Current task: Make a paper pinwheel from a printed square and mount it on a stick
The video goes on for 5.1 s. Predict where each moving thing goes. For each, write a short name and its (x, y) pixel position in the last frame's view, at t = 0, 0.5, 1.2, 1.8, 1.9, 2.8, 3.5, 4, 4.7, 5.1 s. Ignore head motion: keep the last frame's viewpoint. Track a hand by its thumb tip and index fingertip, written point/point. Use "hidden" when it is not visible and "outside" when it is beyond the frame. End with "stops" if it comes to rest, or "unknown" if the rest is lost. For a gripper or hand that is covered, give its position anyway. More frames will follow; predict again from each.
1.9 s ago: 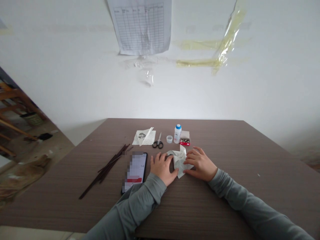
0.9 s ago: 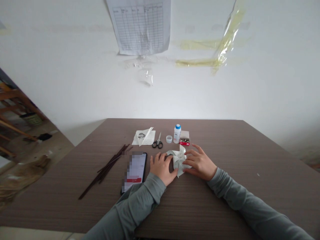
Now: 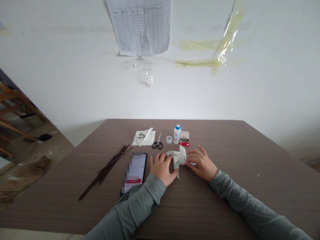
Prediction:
left hand: (174, 170)/(174, 158) (176, 172)/(176, 157) (178, 169)/(180, 160) stops
right hand: (185, 161)/(184, 165) (185, 159)/(183, 161) (186, 159)/(184, 164) (186, 159)/(184, 163) (186, 159)/(184, 163) (187, 161)/(183, 164) (186, 160)/(180, 162) stops

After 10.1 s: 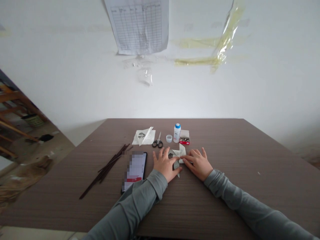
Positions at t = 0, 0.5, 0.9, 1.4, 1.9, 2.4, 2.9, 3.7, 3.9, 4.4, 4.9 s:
right hand: (184, 159)/(178, 158) (183, 159)/(178, 158) (184, 159)/(180, 160) (184, 159)/(179, 159) (184, 160)/(179, 160) (184, 159)/(178, 158) (184, 159)/(179, 159) (184, 159)/(180, 159) (185, 158)/(180, 158) (182, 158)/(179, 159) (188, 149)/(184, 151)

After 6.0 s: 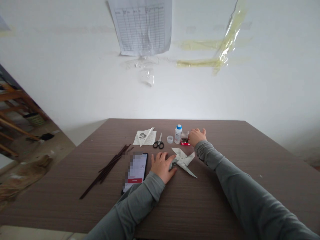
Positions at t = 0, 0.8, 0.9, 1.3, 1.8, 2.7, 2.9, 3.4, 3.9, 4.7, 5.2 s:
small metal thumbtack: hidden hidden hidden (186, 138) (184, 153) (180, 159) (180, 159) (181, 161) (182, 161) (182, 160) (188, 158)
left hand: (173, 169)/(176, 157) (172, 169)/(175, 156) (172, 169)/(175, 157) (174, 167)/(175, 155) (174, 163)/(179, 158) (177, 162)/(180, 162) (177, 162)/(179, 163) (177, 162)/(179, 162) (177, 162)/(179, 162) (177, 160)/(180, 160) (175, 157)/(174, 158)
right hand: (190, 138)/(186, 139) (188, 139)/(186, 142) (188, 138)/(186, 141) (187, 137)/(185, 140) (183, 151)/(183, 155) (180, 159)/(181, 162) (180, 159)/(180, 162) (182, 161)/(181, 162) (182, 161)/(181, 163) (182, 160)/(183, 162) (187, 157)/(187, 159)

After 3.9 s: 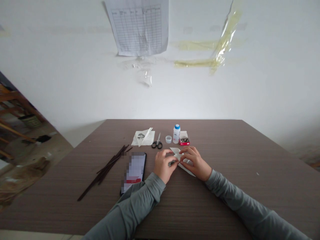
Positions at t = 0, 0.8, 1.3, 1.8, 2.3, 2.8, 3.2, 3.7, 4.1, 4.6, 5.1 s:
small metal thumbtack: (179, 161) (180, 160) (186, 158) (184, 158) (183, 158) (183, 159) (183, 159) (182, 159) (183, 159) hidden hidden
left hand: (175, 161)/(177, 162) (175, 160)/(177, 160) (173, 157)/(172, 158) (173, 158)/(174, 157) (175, 156)/(176, 154) (177, 159)/(177, 157) (177, 160)/(177, 158) stops
right hand: (179, 161)/(179, 163) (180, 160)/(180, 161) (185, 156)/(185, 159) (184, 158)/(185, 160) (183, 159)/(184, 161) (183, 160)/(183, 162) (183, 160)/(183, 161) (183, 160)/(183, 162) (183, 159)/(184, 161) (183, 160)/(186, 156) (182, 160)/(179, 151)

